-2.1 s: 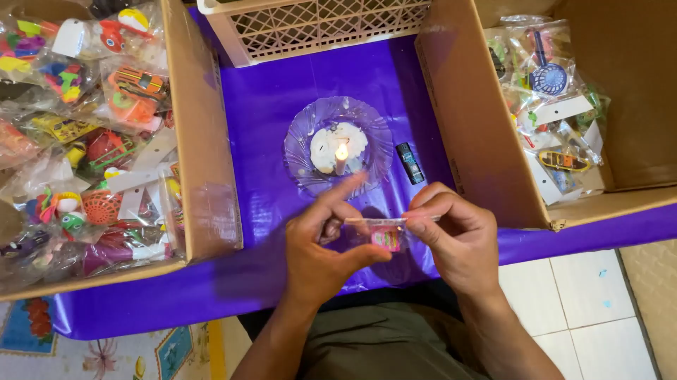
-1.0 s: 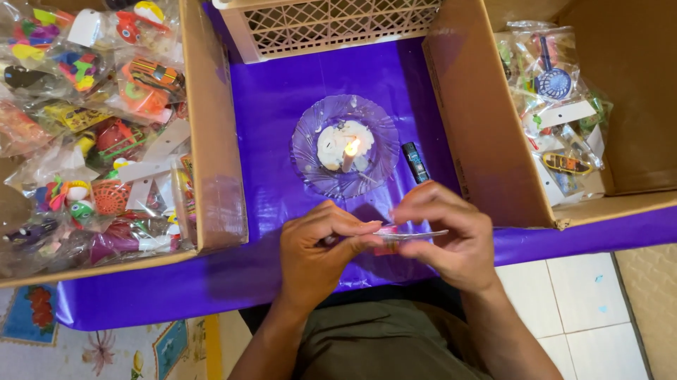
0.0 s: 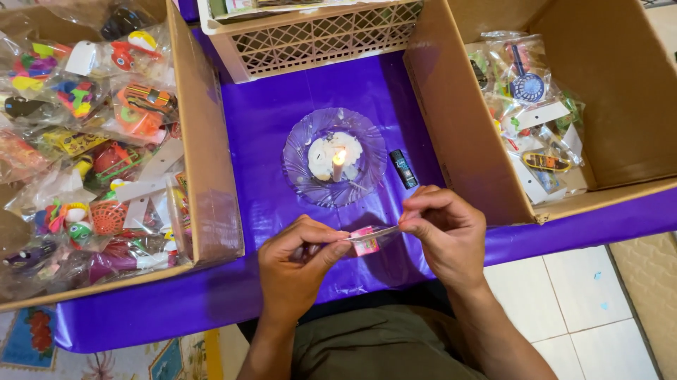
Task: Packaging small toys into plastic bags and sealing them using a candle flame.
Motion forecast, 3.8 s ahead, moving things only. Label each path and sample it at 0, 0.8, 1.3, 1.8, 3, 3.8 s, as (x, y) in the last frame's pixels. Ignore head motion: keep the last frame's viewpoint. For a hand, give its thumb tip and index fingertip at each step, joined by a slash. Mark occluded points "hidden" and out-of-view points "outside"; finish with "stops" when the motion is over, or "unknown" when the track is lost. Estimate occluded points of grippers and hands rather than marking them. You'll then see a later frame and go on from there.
clear plastic bag with pink box toy: (365, 242) (347, 243) (347, 282) (339, 261) (325, 226) (324, 219)
left hand: (349, 241)/(343, 239) (359, 255)/(351, 256) (348, 262)/(343, 257) (307, 222)/(312, 227) (299, 216)/(298, 215) (288, 200)/(290, 198)
right hand: (401, 223)/(408, 207) (357, 282)/(366, 234) (360, 247)/(353, 246) (370, 217)/(363, 215) (355, 194)/(356, 202) (350, 181)/(347, 183)

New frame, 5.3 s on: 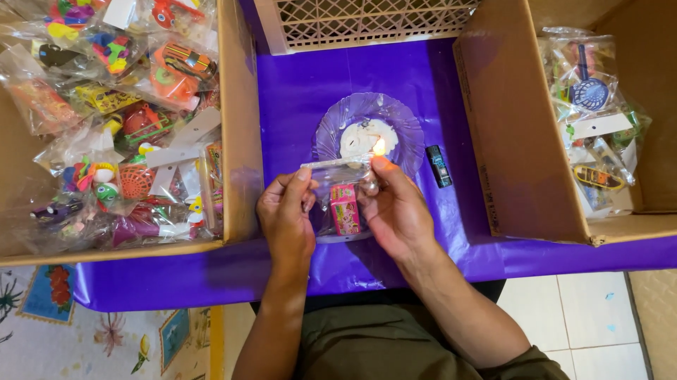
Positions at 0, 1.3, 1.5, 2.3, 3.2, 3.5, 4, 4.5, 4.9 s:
clear plastic bag with pink box toy: (345, 209) (365, 205) (371, 203) (395, 205) (395, 206) (385, 202) (363, 199) (343, 201) (361, 197)
left hand: (307, 171)/(310, 177) (332, 161)/(330, 170) (339, 159)/(338, 169) (370, 154)/(367, 163) (373, 154)/(368, 162) (360, 153)/(355, 159) (332, 153)/(329, 160) (308, 161)/(306, 167) (327, 155)/(324, 161)
right hand: (375, 161)/(373, 172) (399, 156)/(394, 162) (406, 155)/(399, 161) (438, 161)/(431, 164) (440, 165)/(431, 165) (426, 161)/(417, 162) (401, 155)/(393, 160) (382, 156)/(374, 164) (399, 153)/(392, 160)

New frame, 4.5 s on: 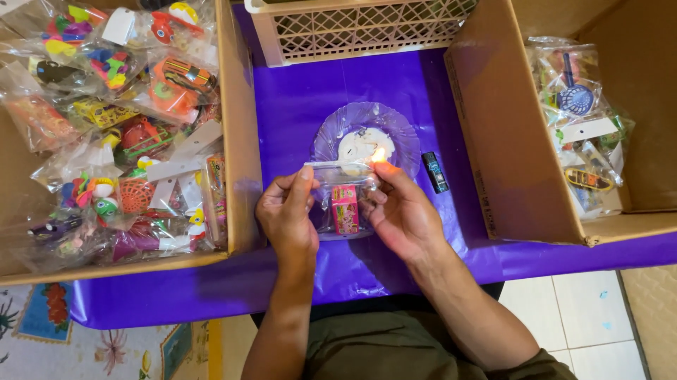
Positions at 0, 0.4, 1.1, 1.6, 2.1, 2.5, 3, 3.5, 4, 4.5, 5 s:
clear plastic bag with pink box toy: (345, 209) (360, 205) (391, 217) (386, 246) (385, 252) (391, 263) (408, 261) (557, 232) (532, 76) (532, 76) hidden
left hand: (309, 170)/(307, 176) (328, 165)/(325, 170) (378, 194)/(373, 199) (404, 231)/(398, 223) (396, 241)/(391, 231) (415, 267)/(402, 224) (425, 294)/(425, 250) (428, 288)/(424, 245) (376, 258)/(381, 242) (329, 310)/(335, 285) (141, 184)/(125, 143)
right hand: (382, 164)/(374, 172) (399, 160)/(392, 167) (426, 201)/(420, 178) (411, 237)/(410, 230) (412, 241)/(409, 236) (406, 255)/(408, 261) (442, 291)/(439, 251) (640, 275)/outside (657, 152)/(652, 137) (575, 176)/(557, 184) (270, 278)/(235, 261)

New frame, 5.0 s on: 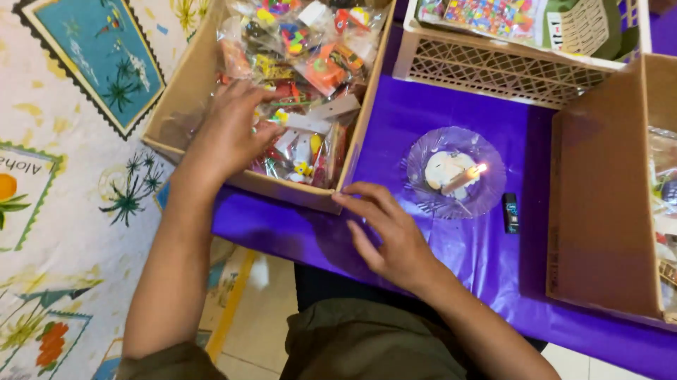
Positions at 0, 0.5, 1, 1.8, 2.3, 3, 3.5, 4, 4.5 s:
clear plastic bag with orange rectangular toy: (345, 58) (345, 58) (345, 58) (276, 89) (291, 98) (416, 295) (417, 279) stops
left hand: (277, 132)/(279, 99) (293, 150)/(297, 132) (300, 102)/(317, 64) (241, 64)/(241, 62) (279, 81)/(270, 36) (405, 255)/(406, 250) (418, 264)/(423, 251) (407, 250)/(409, 238) (408, 257)/(411, 232)
right hand: (353, 222)/(335, 197) (333, 233)/(316, 206) (335, 236)/(318, 208) (351, 233)/(338, 219) (381, 223)/(375, 198) (412, 286)/(409, 265) (426, 270)/(424, 247) (435, 255)/(431, 244) (441, 252)/(438, 241)

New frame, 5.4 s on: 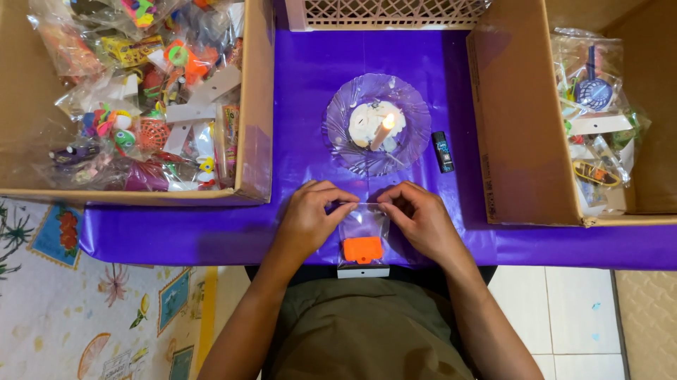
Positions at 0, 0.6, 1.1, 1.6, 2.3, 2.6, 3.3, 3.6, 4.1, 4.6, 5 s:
left hand: (353, 207)/(357, 199) (348, 206)/(349, 201) (340, 203)/(345, 205) (343, 210)/(345, 212) (337, 217)/(354, 208) (337, 215)/(353, 206) (332, 221)/(348, 207) (335, 225)/(351, 208) (328, 225)/(349, 207) (331, 225)/(346, 210) (336, 221)/(345, 212)
right hand: (380, 205)/(379, 200) (374, 204)/(370, 199) (378, 204)/(373, 201) (380, 201)/(373, 202) (381, 215)/(365, 205) (380, 214)/(367, 207) (385, 214)/(371, 207) (389, 216)/(375, 210) (391, 214)/(382, 213) (386, 210)/(367, 205) (388, 212)/(371, 210)

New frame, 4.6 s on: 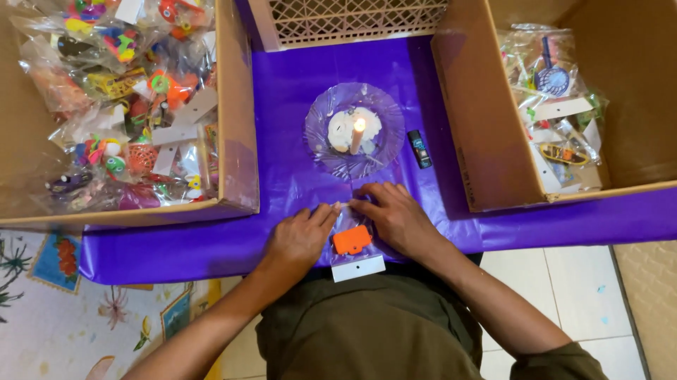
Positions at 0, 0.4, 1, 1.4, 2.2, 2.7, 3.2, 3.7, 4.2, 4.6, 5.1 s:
left hand: (321, 228)/(334, 212) (324, 223)/(333, 214) (332, 206)/(331, 202) (338, 203)/(333, 202) (334, 210)/(328, 204) (328, 210)/(327, 213) (328, 214)/(327, 217) (329, 224)/(330, 227) (320, 228)/(331, 219) (323, 225)/(332, 218) (328, 227)/(337, 217)
right hand: (371, 208)/(352, 205) (373, 210)/(357, 210) (361, 210)/(362, 207) (361, 201)/(357, 196) (361, 207)/(360, 204) (362, 208)/(358, 208) (366, 212)/(358, 210) (369, 214)/(352, 208) (367, 223)/(351, 213) (380, 219)/(365, 212) (380, 218)/(364, 210)

